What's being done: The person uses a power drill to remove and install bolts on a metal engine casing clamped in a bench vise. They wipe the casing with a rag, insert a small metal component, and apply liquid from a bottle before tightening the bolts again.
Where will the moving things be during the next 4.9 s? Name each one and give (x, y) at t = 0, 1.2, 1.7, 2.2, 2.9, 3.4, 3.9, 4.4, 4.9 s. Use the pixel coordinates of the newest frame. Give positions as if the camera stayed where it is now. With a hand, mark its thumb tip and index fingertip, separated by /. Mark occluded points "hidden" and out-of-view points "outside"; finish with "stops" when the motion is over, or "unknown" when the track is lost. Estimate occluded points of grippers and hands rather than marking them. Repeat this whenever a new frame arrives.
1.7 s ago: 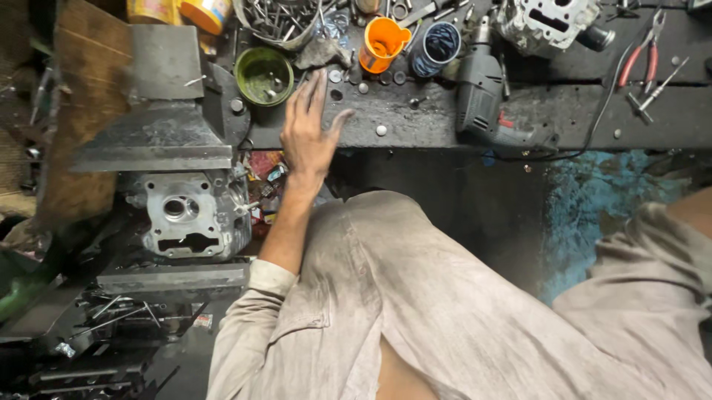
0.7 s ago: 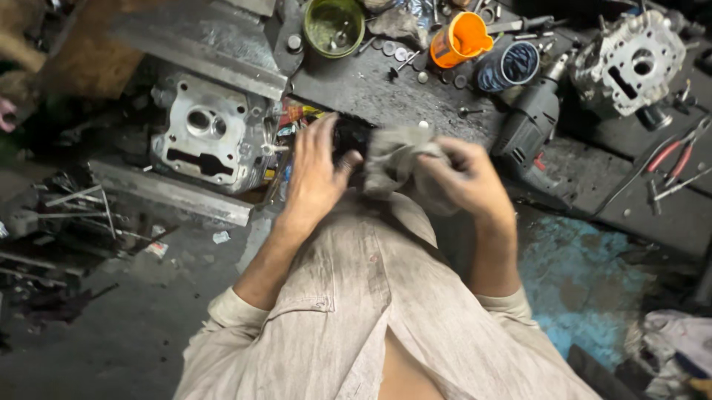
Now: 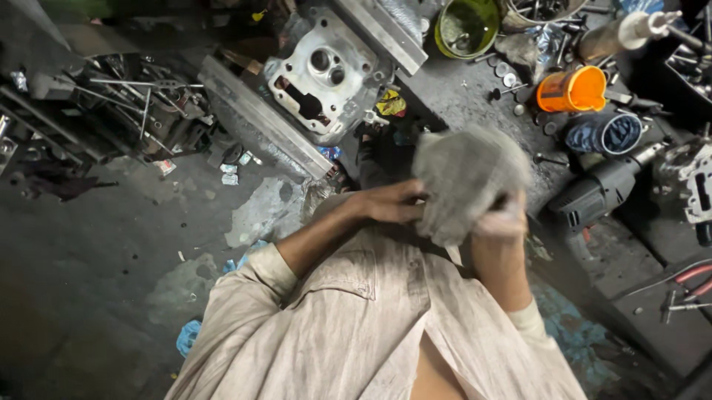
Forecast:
grey cloth rag: (465, 183) (426, 165) (419, 180) (422, 182) (396, 171) (439, 173) (388, 157) (400, 158) (378, 139)
left hand: (423, 211)/(442, 178) (414, 171)/(428, 152) (406, 169)/(412, 154) (416, 183)/(421, 157) (362, 185)/(365, 166) (426, 186)/(431, 158) (335, 173)/(327, 176) (259, 95)/(245, 94) (264, 98)/(254, 103)
right hand: (460, 191)/(469, 164) (388, 106)/(355, 85) (401, 104)/(397, 88) (407, 104)/(386, 73) (411, 158)/(402, 160) (466, 183)/(466, 170) (386, 141)/(379, 118) (381, 108)/(368, 92) (380, 115)/(366, 95)

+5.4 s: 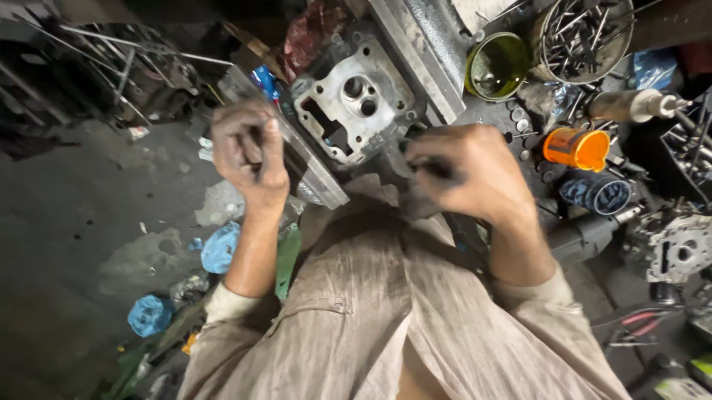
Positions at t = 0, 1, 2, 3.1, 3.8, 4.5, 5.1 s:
grey cloth rag: (412, 183) (457, 160) (473, 163) (379, 116) (416, 159) (479, 192) (443, 208)
left hand: (269, 115)/(258, 114) (229, 118)/(227, 119) (232, 194)/(214, 184) (278, 76)/(257, 65) (292, 54)/(273, 46) (294, 79)/(275, 63) (446, 180)/(446, 187)
right hand: (436, 172)/(420, 155) (461, 151)/(473, 145) (478, 149)/(486, 136) (387, 155)/(385, 136) (423, 125)/(418, 101) (529, 208)/(515, 182) (479, 240)/(493, 233)

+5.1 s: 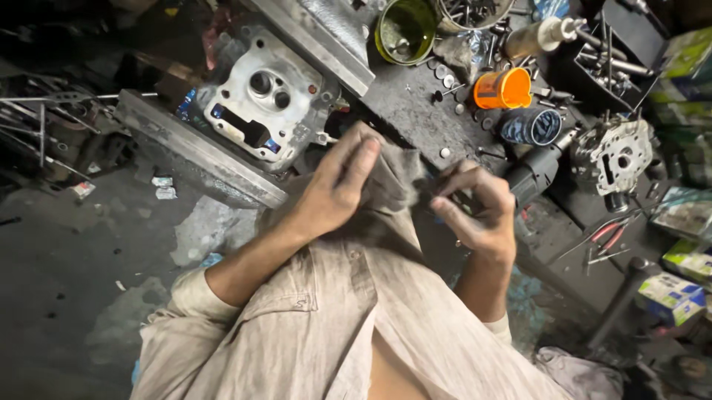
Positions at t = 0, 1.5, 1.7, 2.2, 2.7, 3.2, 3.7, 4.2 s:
grey cloth rag: (392, 180) (334, 143) (324, 121) hidden hidden hidden (314, 111) (318, 96)
left hand: (383, 152)/(387, 159) (250, 120)/(210, 105) (250, 120)/(211, 104) (388, 110)/(391, 88) (448, 159)/(448, 139) (508, 189)/(508, 163) (261, 114)/(261, 108) (234, 142)/(223, 142)
right hand: (434, 201)/(445, 191) (331, 156)/(321, 140) (340, 152)/(338, 128) (322, 117)/(322, 95) (358, 134)/(356, 110) (340, 128)/(341, 103) (338, 144)/(340, 116) (351, 129)/(338, 105)

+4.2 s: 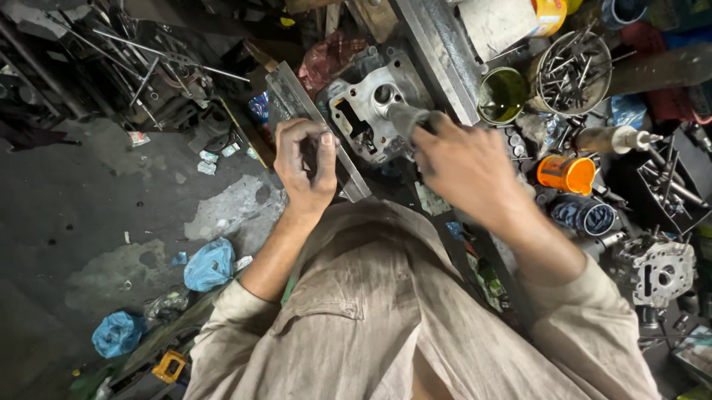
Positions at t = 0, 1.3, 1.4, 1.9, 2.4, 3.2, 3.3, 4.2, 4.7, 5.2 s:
grey cloth rag: (409, 122) (546, 232) (549, 229) (464, 233) (390, 241) (403, 264) (418, 262) (557, 347) (576, 339) (494, 315)
left hand: (329, 135)/(321, 131) (300, 131)/(283, 127) (303, 130)/(286, 125) (433, 261)/(453, 226) (366, 186)/(370, 183) (412, 275)/(430, 216) (420, 273)/(438, 223) (495, 263)/(534, 254) (459, 289)/(490, 242) (513, 344)/(519, 310)
right hand: (428, 159)/(423, 136) (544, 221)/(547, 200) (552, 218)/(558, 200) (472, 273)/(465, 261) (391, 238)/(377, 234) (389, 240)/(375, 239) (399, 247)/(385, 244) (522, 324)/(534, 321) (565, 362)/(571, 336) (466, 299)/(451, 284)

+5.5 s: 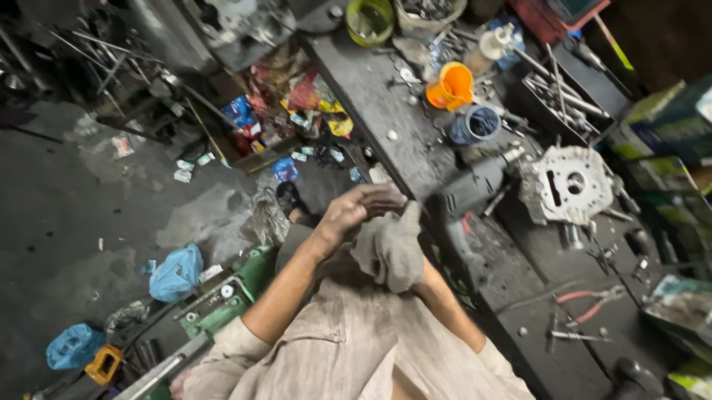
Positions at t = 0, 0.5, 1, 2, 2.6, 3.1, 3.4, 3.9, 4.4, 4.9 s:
grey cloth rag: (389, 247) (313, 194) (302, 147) (315, 126) (331, 123) (349, 88) (357, 86) (365, 75) (360, 66) (360, 66)
left hand: (361, 211)/(391, 195) (275, 166)/(274, 167) (276, 192)/(277, 158) (312, 145)/(317, 143) (326, 121)/(324, 117) (337, 89)/(336, 73) (337, 112)/(348, 71) (359, 124)/(385, 92) (349, 107)/(365, 85) (286, 153)/(289, 143)
right hand: (370, 241)/(361, 235) (366, 209)/(349, 209) (375, 139)/(349, 141) (314, 112)/(314, 117) (334, 154)/(331, 137) (388, 186)/(394, 199) (422, 186)/(441, 197) (444, 169)/(452, 171) (464, 159)/(473, 164) (343, 96)/(345, 98)

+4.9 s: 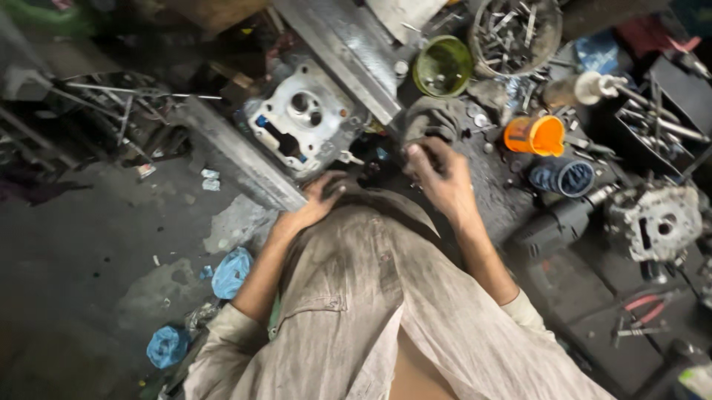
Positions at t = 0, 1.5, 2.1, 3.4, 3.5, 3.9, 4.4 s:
finned metal engine casing: (303, 120) (307, 108) (309, 113) (356, 258) (350, 260) (353, 248) (374, 258)
steel vise sliding jaw with handle: (243, 156) (243, 156) (260, 143) (221, 139) stops
left hand: (339, 188)/(338, 174) (201, 177)/(110, 150) (296, 200)/(291, 189) (268, 283)/(287, 137) (256, 294)/(275, 137) (259, 311)/(272, 140) (290, 283)/(283, 122)
right hand: (411, 152)/(408, 146) (346, 133)/(350, 108) (349, 139)/(352, 116) (427, 230)/(374, 209) (425, 234)/(371, 219) (424, 230)/(368, 222) (418, 232)/(357, 215)

